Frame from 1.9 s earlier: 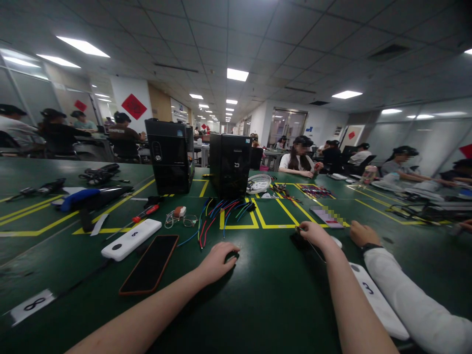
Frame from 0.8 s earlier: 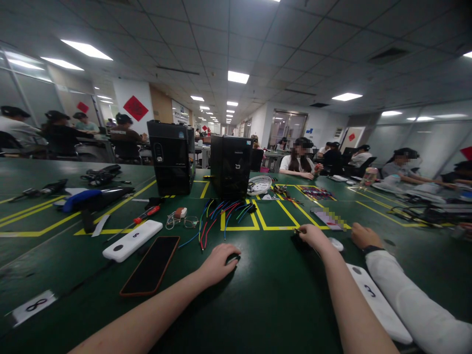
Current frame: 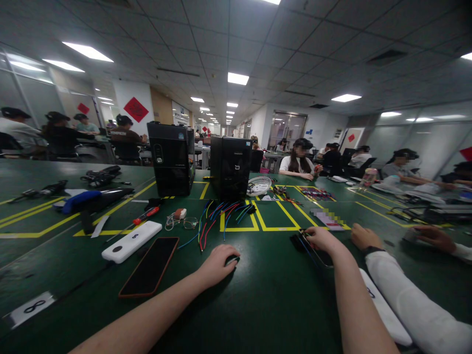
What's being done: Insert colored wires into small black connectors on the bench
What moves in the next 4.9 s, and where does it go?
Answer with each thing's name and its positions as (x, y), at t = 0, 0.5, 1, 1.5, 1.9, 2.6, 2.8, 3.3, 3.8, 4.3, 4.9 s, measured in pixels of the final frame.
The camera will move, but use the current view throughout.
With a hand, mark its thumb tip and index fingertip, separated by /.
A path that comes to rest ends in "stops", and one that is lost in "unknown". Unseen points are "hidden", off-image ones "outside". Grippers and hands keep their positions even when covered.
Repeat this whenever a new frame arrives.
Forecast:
small black connector: (297, 242) (297, 242) (297, 242) (297, 242) (297, 242) (284, 239) (244, 251) (233, 252) (233, 249) (235, 252) (235, 253)
bunch of short colored wires: (313, 253) (315, 255) (314, 255) (314, 255) (312, 254) (287, 248) (279, 246) (257, 240) (251, 240) (243, 273) (243, 273)
left hand: (237, 262)/(241, 257) (237, 262)/(242, 258) (237, 262)/(242, 258) (237, 262)/(242, 258) (237, 262)/(241, 259) (236, 262)/(241, 254) (236, 260)/(233, 234) (234, 259)/(237, 244) (229, 255)/(232, 239) (231, 258)/(235, 245) (233, 259)/(235, 247)
right hand: (309, 239)/(303, 235) (308, 244)/(301, 243) (311, 234)/(307, 233) (307, 231)/(302, 228) (306, 237)/(300, 234) (284, 242)/(282, 237) (252, 248)/(246, 237) (240, 252)/(236, 252) (238, 258)/(234, 255) (245, 248)/(239, 247) (247, 242)/(241, 242)

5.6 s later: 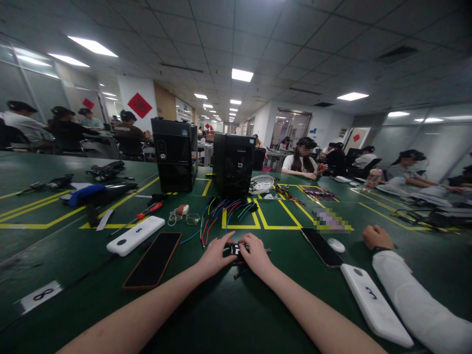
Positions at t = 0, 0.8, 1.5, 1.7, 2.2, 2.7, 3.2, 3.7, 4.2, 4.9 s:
small black connector: (236, 250) (233, 245) (234, 249) (234, 249) (289, 238) (297, 239) stops
bunch of short colored wires: (242, 269) (241, 263) (246, 241) (245, 243) (287, 237) (311, 244) (299, 228) (302, 228) (305, 236) (309, 248)
left hand: (234, 257)/(236, 232) (231, 251)/(230, 227) (233, 253)/(234, 230) (234, 256)/(237, 231) (235, 257)/(239, 237) (235, 258)/(240, 244) (235, 258)/(241, 247) (235, 259)/(242, 252) stops
right hand: (241, 245)/(239, 245) (245, 267)/(238, 260) (252, 245)/(248, 245) (240, 254)/(240, 243) (286, 240)/(296, 239) (303, 227)/(303, 227) (300, 227)/(301, 229) (301, 229)/(299, 226) (299, 236)/(296, 240) (306, 234)/(302, 234)

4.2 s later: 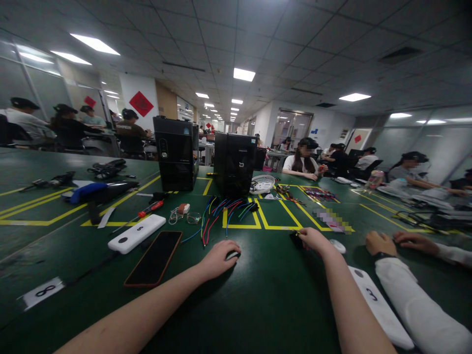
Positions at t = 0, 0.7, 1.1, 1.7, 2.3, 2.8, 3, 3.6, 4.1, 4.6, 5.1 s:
small black connector: (297, 239) (297, 239) (297, 239) (297, 239) (297, 239) (297, 239) (298, 239) (240, 244) (231, 249) (233, 247) (236, 250)
bunch of short colored wires: (306, 237) (310, 249) (309, 249) (310, 250) (314, 252) (316, 254) (315, 254) (251, 248) (263, 239) (264, 242) (267, 259)
left hand: (236, 259)/(242, 254) (237, 260)/(242, 255) (237, 260)/(242, 255) (237, 260)/(242, 255) (236, 259)/(243, 255) (237, 260)/(242, 255) (237, 259)/(243, 255) (235, 256)/(234, 228) (236, 255)/(238, 241) (232, 251)/(234, 234) (235, 255)/(237, 237)
right hand: (300, 237)/(297, 241) (307, 235)/(303, 235) (306, 234)/(302, 233) (307, 234)/(303, 233) (306, 238)/(301, 236) (306, 237)/(300, 236) (305, 241)/(297, 238) (253, 242)/(245, 234) (238, 250)/(234, 249) (238, 254)/(234, 246) (250, 240)/(244, 238)

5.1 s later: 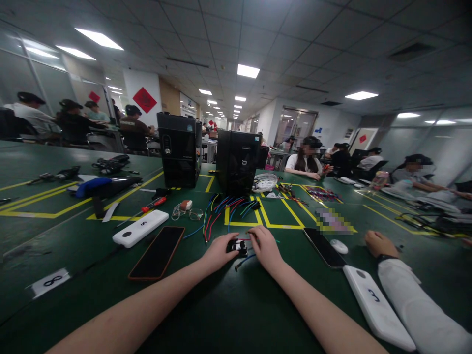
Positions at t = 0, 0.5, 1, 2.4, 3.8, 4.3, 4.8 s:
small black connector: (237, 247) (236, 247) (235, 246) (236, 244) (254, 241) (298, 236) (300, 237)
bunch of short colored wires: (246, 259) (246, 259) (246, 259) (244, 266) (260, 237) (285, 233) (308, 230)
left hand: (237, 252)/(239, 234) (237, 251)/(239, 232) (238, 252)/(241, 231) (235, 249)/(234, 228) (234, 247)/(236, 224) stops
right hand: (252, 237)/(246, 235) (240, 242)/(237, 241) (243, 239)/(240, 240) (254, 266)/(243, 260) (259, 243)/(264, 241) (299, 238)/(303, 240) (306, 228)/(306, 229)

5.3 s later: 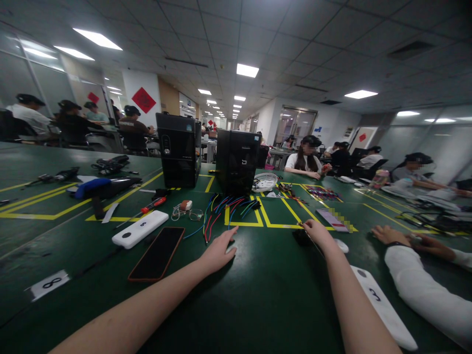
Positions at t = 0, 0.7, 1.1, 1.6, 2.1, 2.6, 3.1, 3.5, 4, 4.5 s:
right hand: (303, 224)/(303, 227) (305, 231)/(302, 226) (304, 231)/(300, 225) (305, 231)/(300, 226) (305, 233)/(299, 231) (307, 226)/(303, 223) (308, 230)/(305, 225) stops

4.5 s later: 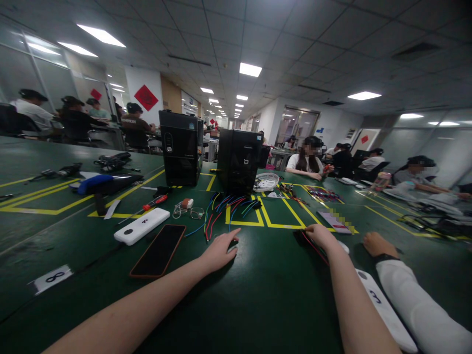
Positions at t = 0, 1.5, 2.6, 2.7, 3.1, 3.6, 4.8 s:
small black connector: (302, 238) (257, 232) (238, 244) stops
bunch of short colored wires: (316, 248) (265, 234) hidden hidden (250, 266) stops
right hand: (307, 233)/(303, 234) (270, 236)/(262, 231) (250, 235)/(244, 235) (247, 239)/(242, 239) (248, 240)/(243, 239) (253, 229)/(251, 230) (261, 266)/(253, 259)

